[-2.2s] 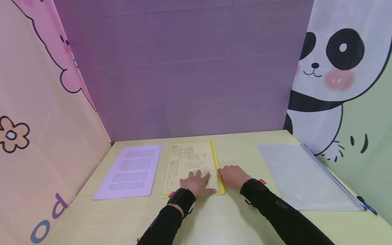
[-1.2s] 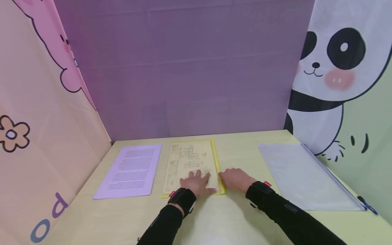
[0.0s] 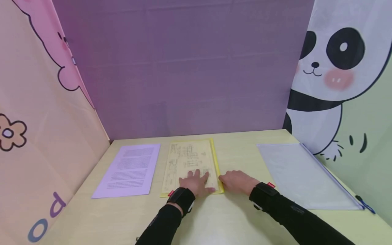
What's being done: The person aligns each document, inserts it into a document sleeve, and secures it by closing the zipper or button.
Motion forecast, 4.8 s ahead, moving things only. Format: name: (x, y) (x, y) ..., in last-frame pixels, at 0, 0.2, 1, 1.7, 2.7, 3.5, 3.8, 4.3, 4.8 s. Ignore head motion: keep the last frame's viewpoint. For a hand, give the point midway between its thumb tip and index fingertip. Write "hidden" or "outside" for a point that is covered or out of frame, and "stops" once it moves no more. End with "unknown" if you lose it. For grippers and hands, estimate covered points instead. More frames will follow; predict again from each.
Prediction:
right hand: (224, 185) (224, 186) (224, 188) (225, 191) (228, 194) (228, 194) (228, 191) (220, 182) (212, 184)

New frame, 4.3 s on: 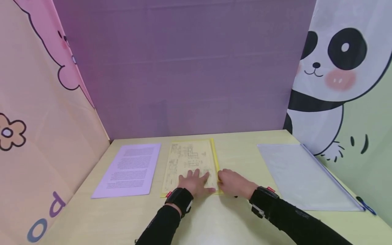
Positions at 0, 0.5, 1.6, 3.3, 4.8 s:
yellow zipper document sleeve with drawing inside: (191, 165) (191, 165) (193, 166) (192, 165) (176, 168)
clear document sleeve with blue zipper: (304, 174) (304, 174) (304, 174) (298, 173) (230, 169)
left hand: (213, 181) (209, 181) (201, 181) (201, 180) (187, 180)
right hand: (221, 183) (212, 184) (210, 185) (316, 178) (254, 168)

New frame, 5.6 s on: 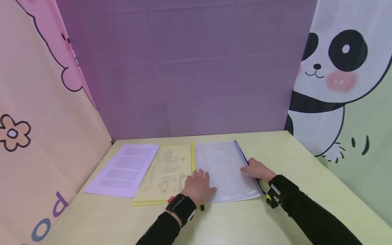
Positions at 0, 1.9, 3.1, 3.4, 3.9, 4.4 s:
left hand: (212, 181) (236, 191) (238, 194) unknown

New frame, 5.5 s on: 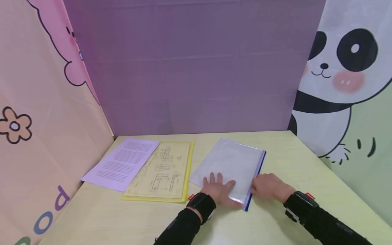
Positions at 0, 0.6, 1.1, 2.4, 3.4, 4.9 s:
clear document sleeve with blue zipper: (230, 170) (230, 170) (230, 170) (230, 170) (230, 170) (240, 169)
right hand: (254, 190) (257, 186) (256, 186) (260, 180) (261, 176) (264, 190)

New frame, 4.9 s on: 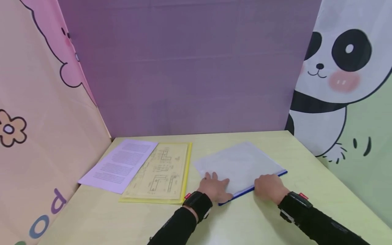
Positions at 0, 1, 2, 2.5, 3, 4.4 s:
left hand: (232, 187) (221, 180) stops
right hand: (262, 189) (248, 192) (257, 191) (258, 192) (265, 190) (274, 189)

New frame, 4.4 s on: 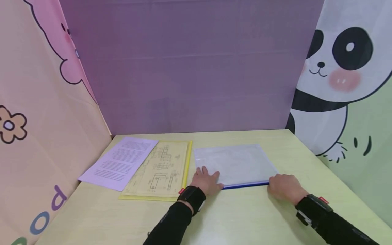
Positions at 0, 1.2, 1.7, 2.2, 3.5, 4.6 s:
right hand: (274, 187) (280, 186) (281, 187) (286, 186) (243, 187) (246, 179)

